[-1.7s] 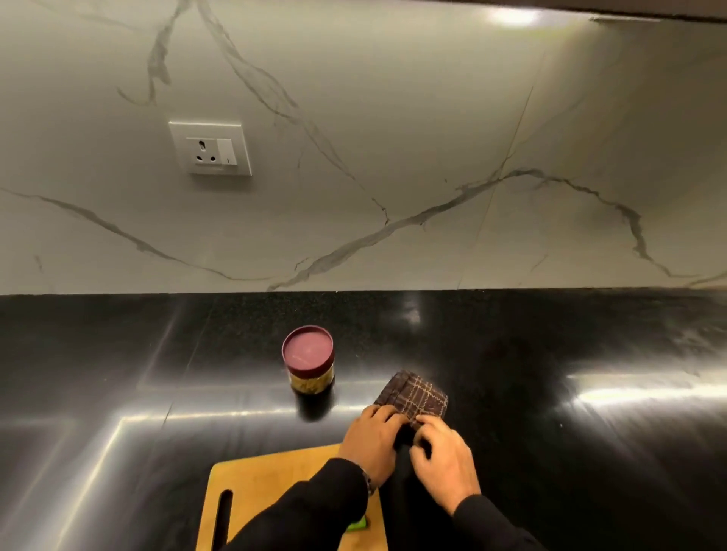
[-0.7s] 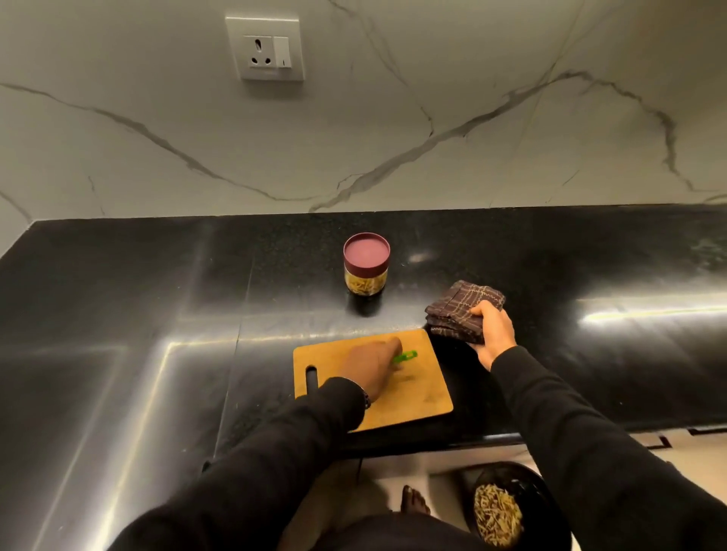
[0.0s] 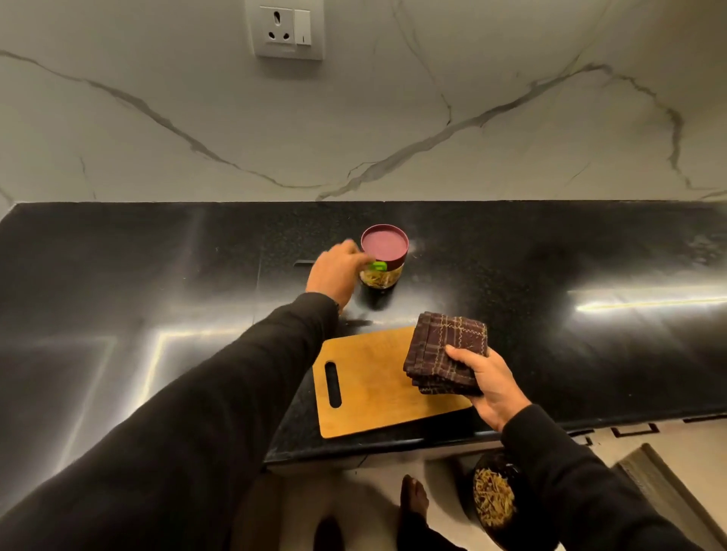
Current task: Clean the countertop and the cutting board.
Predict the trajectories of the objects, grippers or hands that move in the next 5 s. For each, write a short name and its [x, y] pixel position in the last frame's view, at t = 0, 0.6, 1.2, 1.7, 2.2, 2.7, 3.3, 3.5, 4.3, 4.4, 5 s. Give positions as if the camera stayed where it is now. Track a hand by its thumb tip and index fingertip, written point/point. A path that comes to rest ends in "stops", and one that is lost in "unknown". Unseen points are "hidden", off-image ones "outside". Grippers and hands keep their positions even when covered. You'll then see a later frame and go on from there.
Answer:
brown plaid cloth: [446, 353] [445, 358] [403, 340] [349, 358] [372, 382] [424, 344] [345, 336] [336, 356] [457, 364] [453, 360] [384, 375]
green-handled knife: [346, 265] [390, 245] stops
wooden cutting board: [389, 379] [389, 379] [389, 379] [394, 377] [394, 374] [392, 364] [396, 365] [396, 365] [395, 368] [389, 367] [317, 376]
left hand: [360, 270]/[369, 262] [401, 251]/[422, 234] [349, 375]/[326, 347] [373, 426]/[324, 353] [375, 421]/[324, 352] [378, 423]/[324, 352] [361, 436]/[310, 346] [362, 434]/[301, 344] [352, 428]/[345, 396] [348, 428]/[340, 400] [264, 442]/[260, 411]
right hand: [447, 351]/[447, 340] [447, 354]/[447, 343] [413, 365]/[397, 318] [344, 383]/[338, 345] [362, 411]/[360, 368] [407, 363]/[415, 330] [338, 360]/[333, 325] [337, 383]/[319, 347] [461, 380]/[449, 347] [455, 374]/[444, 345] [389, 392]/[374, 362]

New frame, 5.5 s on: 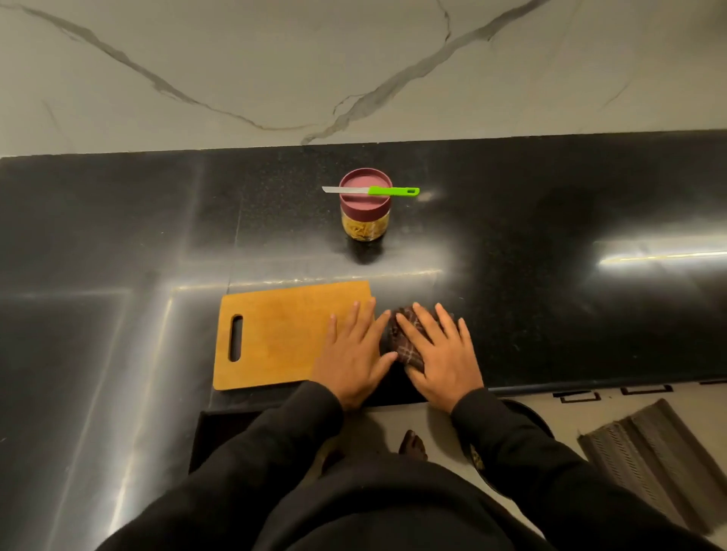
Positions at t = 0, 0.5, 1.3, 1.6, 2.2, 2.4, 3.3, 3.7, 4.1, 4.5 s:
brown plaid cloth: [416, 337] [428, 336] [519, 259] [463, 258] [418, 181] [437, 159] [601, 257] [613, 351] [454, 328] [511, 285]
left hand: [395, 352]/[385, 310] [388, 347]/[376, 314] [444, 287]/[439, 257] [438, 273]/[427, 247] [439, 250]/[424, 236] [446, 223]/[432, 210] [512, 259]/[511, 236] [532, 351]/[552, 327] [442, 270]/[445, 260] [497, 274]/[498, 252]
right hand: [405, 361]/[403, 317] [413, 370]/[417, 321] [502, 280]/[512, 250] [457, 278]/[454, 247] [412, 197]/[409, 175] [427, 173]/[428, 152] [578, 265]/[603, 248] [589, 351]/[619, 344] [424, 344]/[433, 310] [464, 298]/[488, 266]

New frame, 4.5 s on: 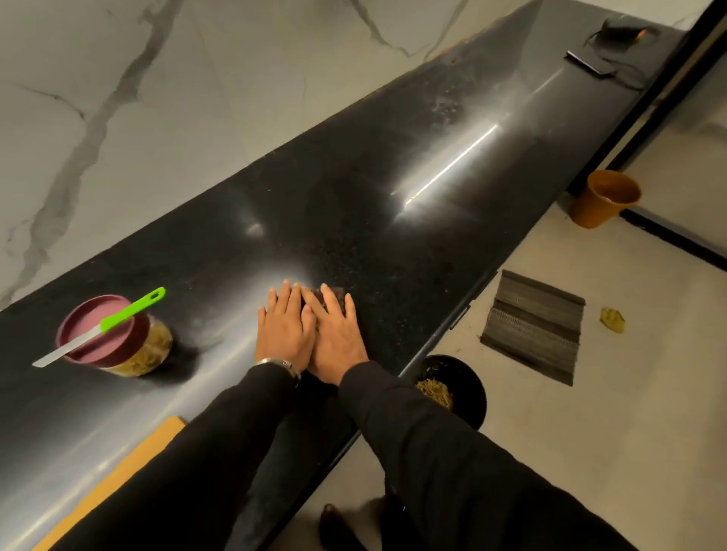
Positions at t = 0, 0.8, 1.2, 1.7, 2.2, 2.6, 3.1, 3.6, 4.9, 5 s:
brown plaid cloth: [327, 304] [459, 334] [297, 347] [243, 362] [194, 383] [121, 357] [224, 251] [373, 288] [431, 331] [436, 341]
green-handled knife: [102, 326] [102, 326] [102, 326] [108, 326] [52, 335] [2, 352] [65, 303] [117, 268] [126, 252] [126, 252]
jar with maroon lid: [115, 337] [115, 337] [115, 337] [118, 338] [64, 348] [18, 364] [72, 315] [120, 279] [136, 268] [136, 268]
left hand: [306, 306]/[297, 283] [440, 307]/[436, 287] [186, 361]/[146, 372] [175, 343]/[90, 337] [126, 351]/[33, 352] [87, 356]/outside [129, 313]/[45, 316] [161, 283]/[96, 280] [199, 285]/[131, 300] [210, 288]/[143, 304]
right hand: [297, 346]/[297, 302] [446, 334]/[449, 313] [307, 318]/[303, 299] [245, 353]/[244, 323] [227, 408]/[176, 382] [130, 387]/[104, 362] [225, 278]/[222, 244] [370, 310]/[384, 274] [422, 345]/[448, 316] [428, 352]/[450, 327]

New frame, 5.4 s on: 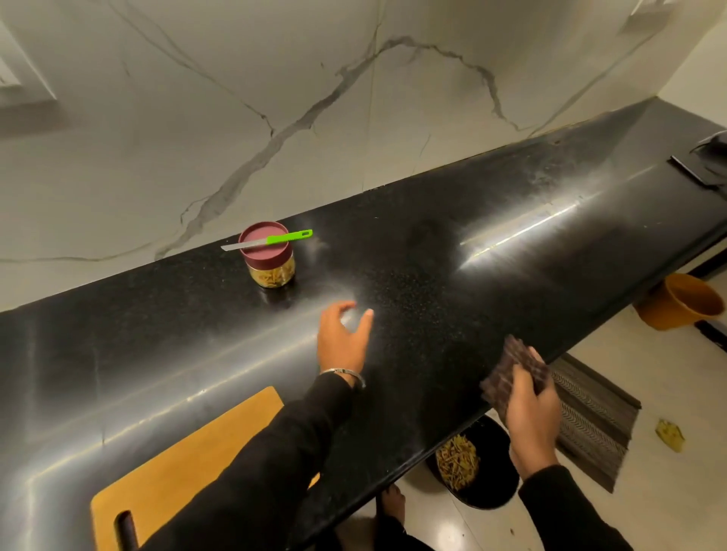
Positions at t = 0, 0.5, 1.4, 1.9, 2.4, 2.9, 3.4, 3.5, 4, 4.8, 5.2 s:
brown plaid cloth: [512, 376] [431, 357] [358, 273] [333, 245] [324, 227] stops
green-handled knife: [268, 241] [268, 241] [268, 241] [268, 241] [268, 241] [268, 241] [268, 241] [270, 240] [278, 208] stops
jar with maroon lid: [267, 255] [267, 255] [267, 255] [267, 255] [267, 255] [267, 255] [267, 255] [269, 255] [275, 222] stops
left hand: [370, 311]/[354, 305] [420, 343]/[422, 355] [366, 293]/[334, 275] [345, 266]/[323, 242] [333, 247]/[309, 231] [341, 249]/[318, 231] [287, 289]/[244, 279] [284, 282]/[244, 261] [290, 248]/[263, 227] [260, 305]/[244, 299] [158, 430]/[136, 430]
right hand: [521, 366]/[530, 349] [442, 343]/[432, 339] [382, 291]/[372, 264] [359, 258]/[348, 238] [352, 239]/[343, 223] [348, 244]/[345, 222] [309, 282]/[309, 246] [302, 283]/[291, 244] [298, 251]/[286, 228] [296, 304]/[294, 278] [276, 391]/[281, 377]

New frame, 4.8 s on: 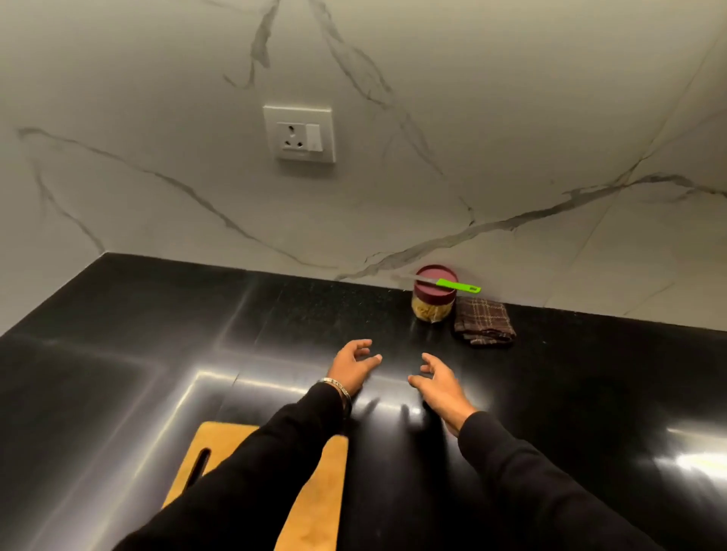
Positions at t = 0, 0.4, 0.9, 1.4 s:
wooden cutting board: [259, 494] [259, 494] [267, 490] [378, 429]
left hand: [379, 361]/[371, 348] [257, 409]/[248, 397] [235, 437]/[215, 444] [332, 395]/[323, 390]
right hand: [409, 380]/[422, 355] [346, 447]/[359, 436] [323, 453]/[344, 448] [422, 406]/[437, 390]

